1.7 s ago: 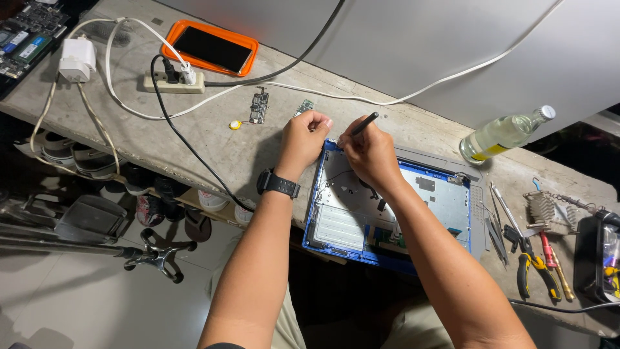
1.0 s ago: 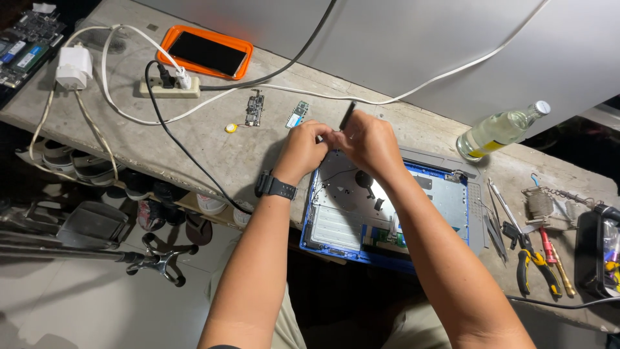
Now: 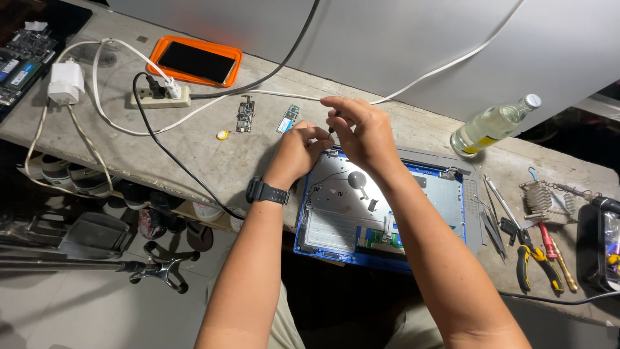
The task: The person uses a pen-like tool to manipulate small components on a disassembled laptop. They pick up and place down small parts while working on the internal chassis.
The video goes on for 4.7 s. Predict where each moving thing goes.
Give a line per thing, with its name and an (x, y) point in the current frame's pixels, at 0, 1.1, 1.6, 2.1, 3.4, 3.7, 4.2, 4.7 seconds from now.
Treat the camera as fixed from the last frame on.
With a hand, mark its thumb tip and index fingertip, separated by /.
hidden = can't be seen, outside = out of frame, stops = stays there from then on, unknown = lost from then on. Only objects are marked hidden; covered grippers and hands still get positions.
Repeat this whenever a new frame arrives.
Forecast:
black precision screwdriver: (334, 122) (304, 104) (297, 106) (344, 117) (481, 177) (483, 180) (471, 182) (466, 189)
left hand: (331, 143)/(331, 139) (281, 122)/(283, 117) (283, 124)/(285, 120) (332, 120)/(332, 125) (410, 168)/(408, 168) (402, 159)/(404, 165) (401, 159)/(401, 166) (400, 160)/(399, 170)
right hand: (333, 118)/(323, 102) (311, 113)/(308, 108) (308, 116)/(308, 108) (337, 124)/(331, 125) (446, 175)/(455, 173) (446, 173)/(455, 174) (434, 174)/(445, 174) (429, 177)/(437, 179)

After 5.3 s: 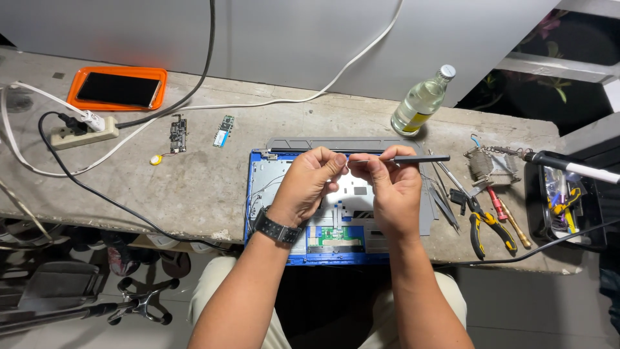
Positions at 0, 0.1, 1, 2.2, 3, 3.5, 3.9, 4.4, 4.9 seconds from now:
black precision screwdriver: (409, 159) (424, 157) (425, 139) (410, 119) (416, 128) (412, 133) (417, 124) (358, 146) (379, 160)
left hand: (345, 150)/(342, 162) (340, 148)/(339, 158) (342, 164)/(339, 165) (419, 123)/(421, 115) (399, 143)/(407, 115) (338, 184)/(344, 170) (219, 154)/(223, 149) (234, 134)/(233, 134) (281, 133)/(280, 138)
right hand: (374, 158)/(384, 158) (387, 153)/(398, 153) (407, 148)/(409, 145) (413, 137)/(413, 127) (411, 124)/(417, 105) (408, 130)/(408, 111) (403, 130)/(405, 121) (341, 154)/(341, 146) (358, 161)/(355, 158)

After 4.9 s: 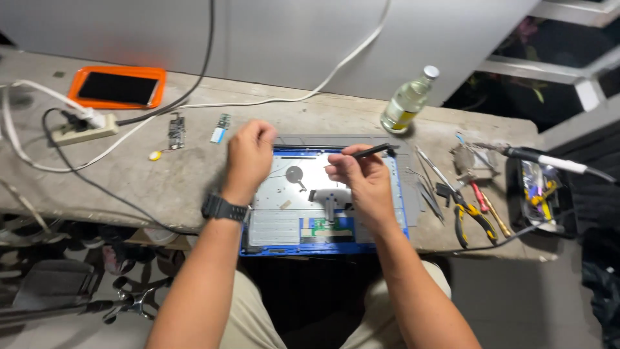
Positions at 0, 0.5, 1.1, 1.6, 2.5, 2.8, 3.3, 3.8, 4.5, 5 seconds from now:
black precision screwdriver: (365, 153) (426, 162) (436, 169) (436, 171) (444, 147) (426, 139) (404, 134) (396, 130) (405, 125) (404, 126)
left hand: (273, 129)/(272, 134) (359, 150)/(361, 157) (367, 150)/(371, 158) (376, 151)/(377, 157) (386, 153)/(385, 140) (384, 135)/(384, 135) (380, 132)/(379, 132) (380, 132)/(378, 131) (378, 132)/(377, 132) (378, 147)/(382, 136)
right hand: (345, 154)/(343, 151) (395, 158)/(400, 157) (405, 161)/(410, 161) (405, 162)/(410, 163) (424, 146)/(426, 144) (408, 143)/(410, 143) (394, 142)/(396, 138) (390, 142)/(391, 140) (392, 138)/(396, 137) (387, 134)/(395, 139)

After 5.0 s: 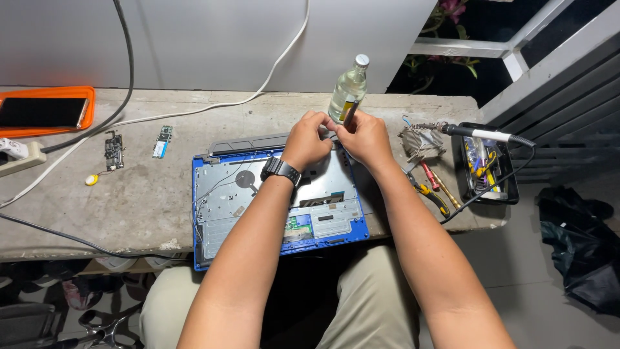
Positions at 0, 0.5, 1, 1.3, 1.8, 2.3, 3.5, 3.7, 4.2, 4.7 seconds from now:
black precision screwdriver: (349, 117) (349, 116) (349, 115) (348, 114) (348, 114) (341, 118) (324, 128) (344, 133) (356, 142) (359, 143)
left hand: (330, 141)/(332, 130) (339, 134)/(337, 137) (336, 136)/(342, 131) (317, 136)/(324, 126) (302, 150)/(305, 141) (168, 145)/(170, 141) (270, 136)/(272, 144) (286, 136)/(292, 143) (299, 137)/(303, 144) (304, 135)/(308, 143)
right hand: (334, 128)/(342, 131) (334, 129)/(340, 130) (343, 110)/(344, 94) (343, 113)/(343, 90) (345, 115)/(343, 102) (332, 123)/(331, 119) (301, 135)/(315, 126) (321, 134)/(331, 128) (332, 140)/(344, 135) (337, 140)/(348, 137)

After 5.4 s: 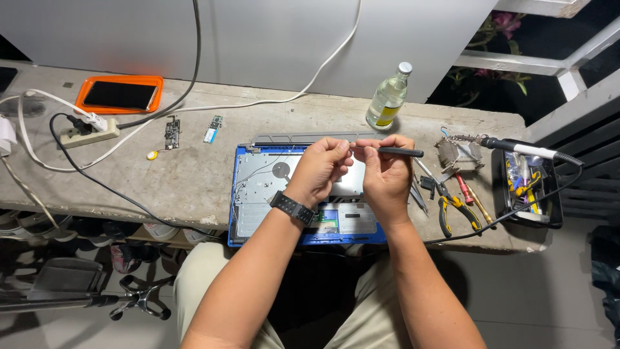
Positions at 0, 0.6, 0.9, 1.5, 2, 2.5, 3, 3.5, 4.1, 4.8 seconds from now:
black precision screwdriver: (392, 150) (400, 139) (397, 138) (385, 134) (377, 123) (345, 112) (347, 120) (363, 113) (405, 157) (408, 132)
left hand: (346, 139)/(346, 146) (334, 146)/(335, 148) (336, 153)/(336, 152) (336, 154)/(336, 153) (359, 146)/(359, 141) (364, 150)/(364, 146) (352, 122)/(354, 125) (370, 112)/(366, 115) (414, 194)/(416, 196) (407, 216)/(402, 215)
right hand: (369, 145)/(380, 144) (383, 143)/(390, 138) (383, 141)/(389, 136) (374, 142)/(379, 134) (369, 136)/(378, 139) (372, 145)/(376, 147) (375, 144)/(379, 145) (387, 136)/(386, 133) (411, 150)/(400, 136) (409, 127)/(414, 113)

